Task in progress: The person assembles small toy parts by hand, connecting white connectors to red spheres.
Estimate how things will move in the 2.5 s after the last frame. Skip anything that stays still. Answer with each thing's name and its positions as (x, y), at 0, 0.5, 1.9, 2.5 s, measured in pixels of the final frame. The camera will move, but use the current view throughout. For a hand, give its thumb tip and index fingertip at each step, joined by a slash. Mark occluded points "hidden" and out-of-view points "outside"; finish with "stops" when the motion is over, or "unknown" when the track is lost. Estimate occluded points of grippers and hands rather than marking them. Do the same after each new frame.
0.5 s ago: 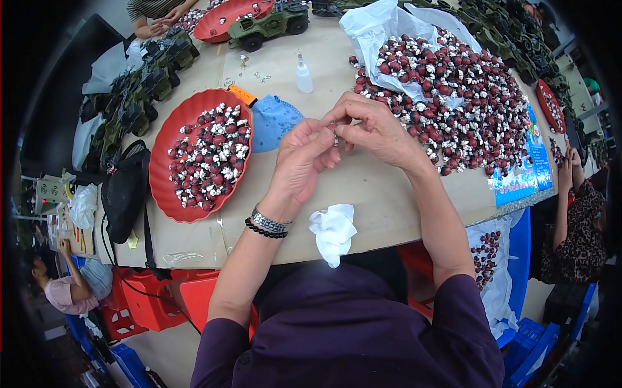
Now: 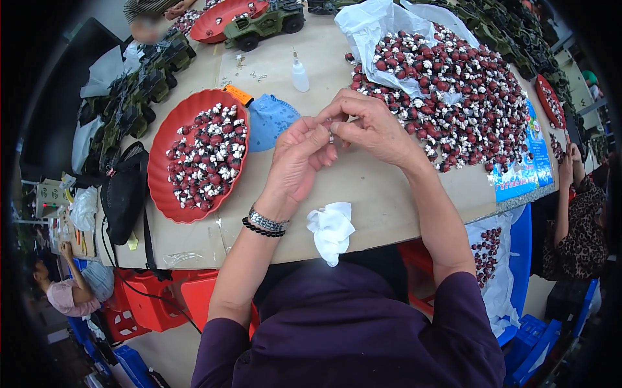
red sphere toy with white connector: (328, 131) (309, 118) hidden (303, 141)
red sphere toy with white connector: hidden (367, 113) (330, 124) (305, 128)
left hand: (325, 125)/(327, 126) (296, 113)/(313, 113) (320, 123)/(330, 128) (296, 113)/(314, 118)
right hand: (336, 123)/(323, 119) (376, 107)/(374, 99) (331, 135)/(328, 123) (453, 73)/(465, 82)

